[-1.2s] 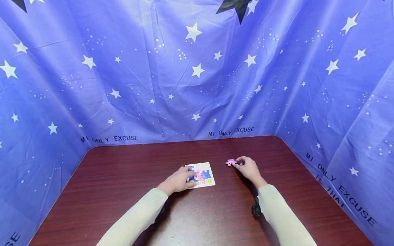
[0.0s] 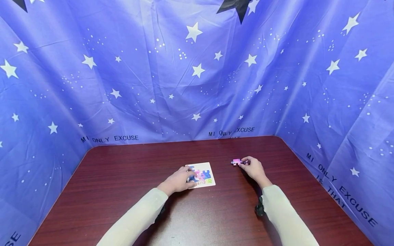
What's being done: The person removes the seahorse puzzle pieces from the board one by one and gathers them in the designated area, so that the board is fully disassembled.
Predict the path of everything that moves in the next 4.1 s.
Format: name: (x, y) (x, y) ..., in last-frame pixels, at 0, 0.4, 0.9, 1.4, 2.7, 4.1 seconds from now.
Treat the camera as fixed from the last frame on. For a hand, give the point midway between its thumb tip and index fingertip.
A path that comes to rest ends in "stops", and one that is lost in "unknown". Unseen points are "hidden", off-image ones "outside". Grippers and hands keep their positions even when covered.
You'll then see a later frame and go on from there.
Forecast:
right hand: (244, 164) (244, 164) (244, 164) (243, 163) (242, 162) (223, 163)

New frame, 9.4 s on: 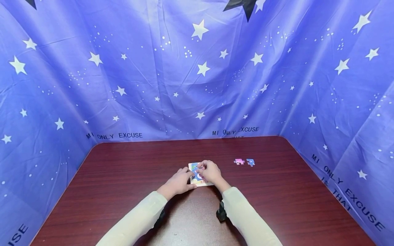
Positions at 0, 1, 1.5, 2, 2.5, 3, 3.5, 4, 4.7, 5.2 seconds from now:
light blue and green puzzle piece: (195, 167) (196, 165) (198, 165) (201, 164) (205, 163) (210, 163) (215, 163) (219, 163) (224, 162) (225, 162)
right hand: (200, 170) (202, 168) (204, 167) (206, 166) (211, 166) (215, 166) (220, 165) (225, 165) (230, 165) (231, 164)

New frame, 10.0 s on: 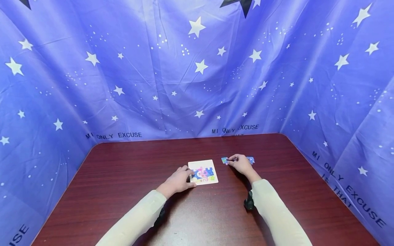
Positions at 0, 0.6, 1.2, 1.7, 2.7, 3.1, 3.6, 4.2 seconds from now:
right hand: (232, 162) (228, 165) (218, 171) (216, 173) stops

